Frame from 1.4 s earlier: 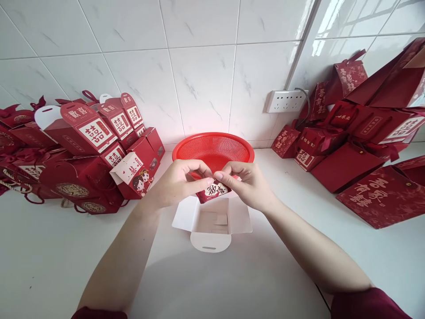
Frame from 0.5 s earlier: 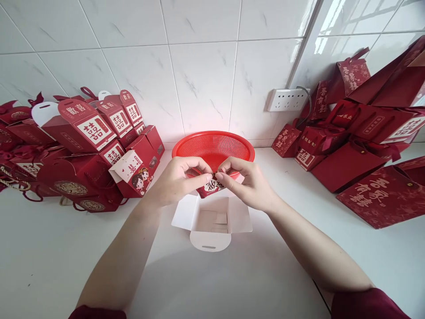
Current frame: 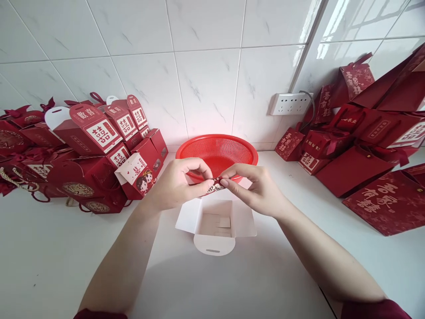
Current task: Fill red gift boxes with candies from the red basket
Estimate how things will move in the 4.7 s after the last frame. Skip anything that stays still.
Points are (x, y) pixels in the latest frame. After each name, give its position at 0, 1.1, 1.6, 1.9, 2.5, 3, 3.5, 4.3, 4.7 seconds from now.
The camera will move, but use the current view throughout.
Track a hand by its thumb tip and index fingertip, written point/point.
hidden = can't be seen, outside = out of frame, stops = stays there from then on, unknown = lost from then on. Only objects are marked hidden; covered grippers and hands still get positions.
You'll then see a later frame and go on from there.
red candy packet with calligraphy: (214, 186) (212, 188) (215, 185) (215, 190) (218, 191) (217, 187) (217, 188) (182, 176) hidden
left hand: (212, 182)/(211, 184) (215, 186)/(217, 190) (220, 184)/(221, 188) (220, 182)/(218, 186) (215, 183)/(216, 187) (215, 182)/(215, 186) (216, 183)/(216, 185) (187, 167)/(185, 172) unknown
right hand: (224, 182)/(222, 187) (226, 191)/(225, 191) (228, 188)/(228, 189) (225, 186)/(227, 187) (222, 184)/(224, 187) (222, 182)/(223, 186) (223, 181)/(224, 187) (233, 175)/(238, 184) (234, 177)/(239, 184)

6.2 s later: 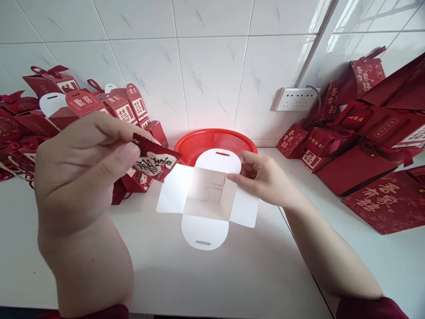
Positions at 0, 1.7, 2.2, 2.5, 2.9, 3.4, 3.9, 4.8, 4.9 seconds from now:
open gift box with white interior: (209, 195) (223, 218) stops
red plastic basket: (216, 148) (220, 152) (228, 146) (230, 146) (229, 148) (219, 153) (222, 150) (215, 150) (215, 150)
red candy packet with calligraphy: (153, 159) (222, 223) stops
dark red candy packet with white print: hidden hidden (210, 178) (210, 178) (219, 169) (231, 157) (224, 174) (222, 170) (222, 170)
right hand: (230, 178)/(241, 176) (237, 176)/(237, 178) (225, 191)/(219, 178) (224, 193)/(218, 185) (226, 181)/(227, 184) (231, 163)/(229, 158) (242, 171)/(226, 168) (234, 175)/(236, 182) (233, 175)/(234, 182)

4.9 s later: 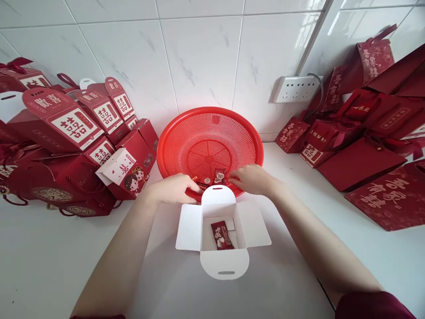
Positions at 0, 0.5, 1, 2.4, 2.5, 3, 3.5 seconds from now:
open gift box with white interior: (222, 229) (222, 229) (222, 229) (222, 229) (222, 229) (222, 229) (223, 240)
red plastic basket: (210, 152) (209, 149) (212, 150) (202, 160) stops
small red candy packet with round emblem: (207, 181) (209, 174) (211, 168) (216, 189) (215, 188) (230, 192) (220, 252)
left hand: (199, 204)/(198, 205) (197, 204)/(192, 206) (196, 201)/(198, 205) (212, 173)/(211, 178) (213, 174)/(211, 177) (212, 171)/(209, 181) (213, 208)/(190, 201)
right hand: (231, 178)/(233, 185) (206, 189)/(203, 185) (212, 170)/(204, 163) (218, 185)/(223, 189) (218, 184)/(221, 186) (237, 190)/(228, 182) (240, 202)/(233, 205)

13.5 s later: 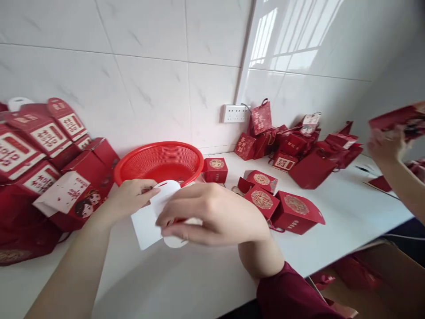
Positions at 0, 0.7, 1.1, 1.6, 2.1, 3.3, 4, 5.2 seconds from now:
open gift box with white interior: (163, 217) (168, 238) (166, 229) (166, 229) (166, 229) (166, 229) (166, 229) (152, 249)
left hand: (162, 190)/(153, 200) (164, 208)/(159, 216) (144, 191)/(150, 186) (147, 214)/(134, 222) (149, 210)/(149, 215) (150, 204)/(157, 201) (155, 202)/(160, 196) (159, 222)/(134, 224)
right hand: (164, 235)/(160, 232) (182, 201)/(179, 204) (190, 180)/(186, 187) (196, 194)/(192, 201) (191, 192)/(189, 199) (182, 190)/(182, 198) (183, 210)/(184, 214) (176, 181)/(176, 176)

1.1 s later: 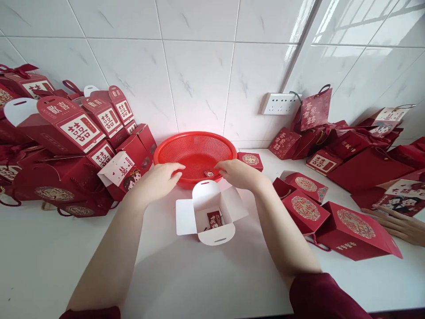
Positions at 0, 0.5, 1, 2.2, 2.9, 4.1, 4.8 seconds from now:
open gift box with white interior: (212, 214) (212, 214) (212, 214) (212, 214) (212, 214) (198, 235) (192, 214)
left hand: (181, 174)/(185, 171) (182, 197)/(171, 202) (184, 193)/(183, 198) (184, 187)/(189, 186) (192, 187)/(194, 181) (195, 207)/(174, 205) (183, 197)/(172, 202)
right hand: (225, 171)/(219, 177) (229, 186)/(223, 192) (224, 183)/(221, 189) (216, 179)/(214, 188) (217, 199)/(217, 203) (205, 170)/(205, 165) (194, 163)/(190, 158)

